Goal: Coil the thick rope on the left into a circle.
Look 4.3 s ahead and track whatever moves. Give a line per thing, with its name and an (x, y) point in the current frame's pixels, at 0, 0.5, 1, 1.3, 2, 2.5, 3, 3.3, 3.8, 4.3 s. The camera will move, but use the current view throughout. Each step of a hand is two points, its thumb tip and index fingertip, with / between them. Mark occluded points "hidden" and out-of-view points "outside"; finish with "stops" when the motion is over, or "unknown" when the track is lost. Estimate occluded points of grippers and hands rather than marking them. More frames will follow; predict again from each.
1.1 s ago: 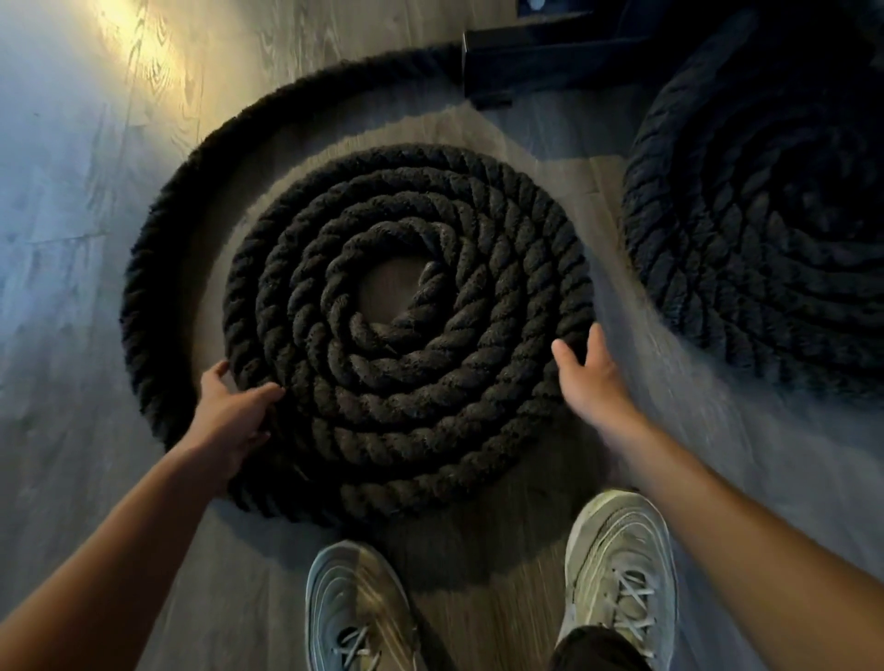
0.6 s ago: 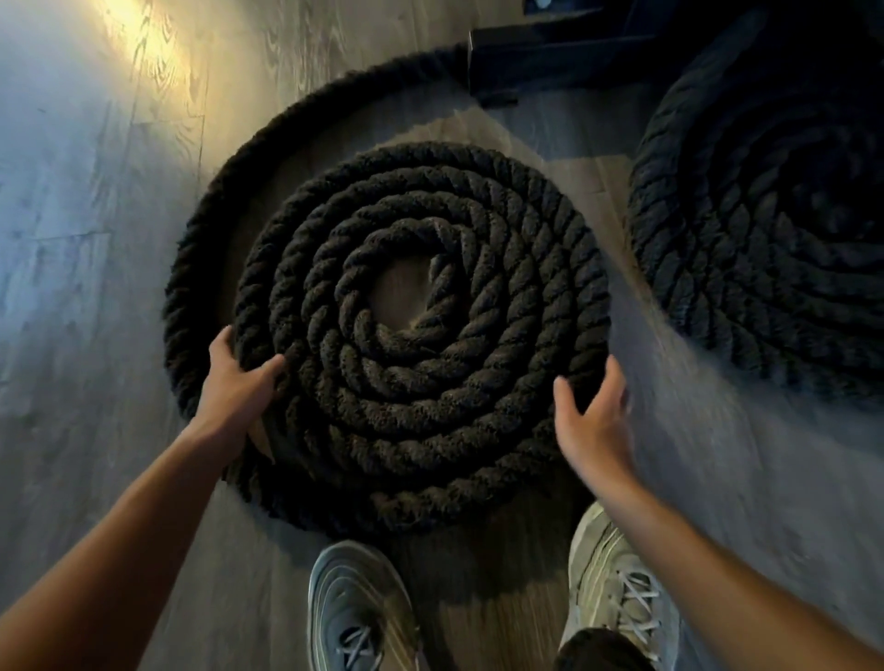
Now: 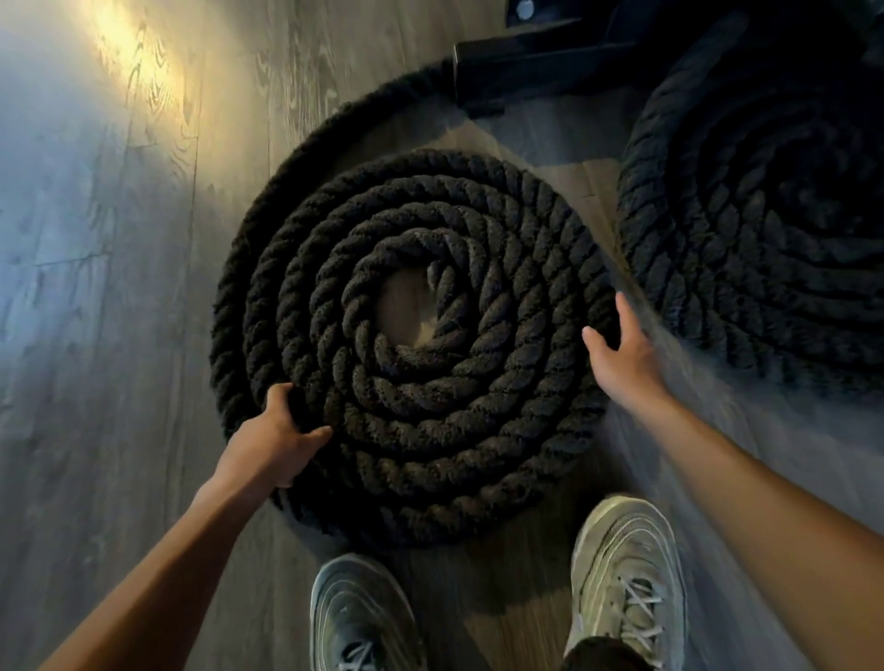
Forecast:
thick black coiled rope: (412, 336) (415, 338) (417, 337) (419, 337) (429, 322) (425, 323) (432, 295) (437, 286) (443, 277) (447, 271)
left hand: (326, 429)/(287, 393) (419, 323)/(456, 296) (441, 317)/(461, 284) (448, 312)/(438, 262) (441, 316)/(411, 275) (383, 306)/(360, 278) (366, 317)/(324, 291) (377, 318)/(331, 289) (384, 332)/(338, 290) (392, 326)/(342, 287)
right hand: (588, 324)/(621, 295) (572, 398)/(626, 371) (566, 401)/(626, 369) (573, 405)/(630, 367) (593, 367)/(644, 331) (561, 413)/(632, 369) (586, 356)/(637, 301) (593, 341)/(635, 280) (598, 333)/(646, 291) (609, 322)/(650, 295)

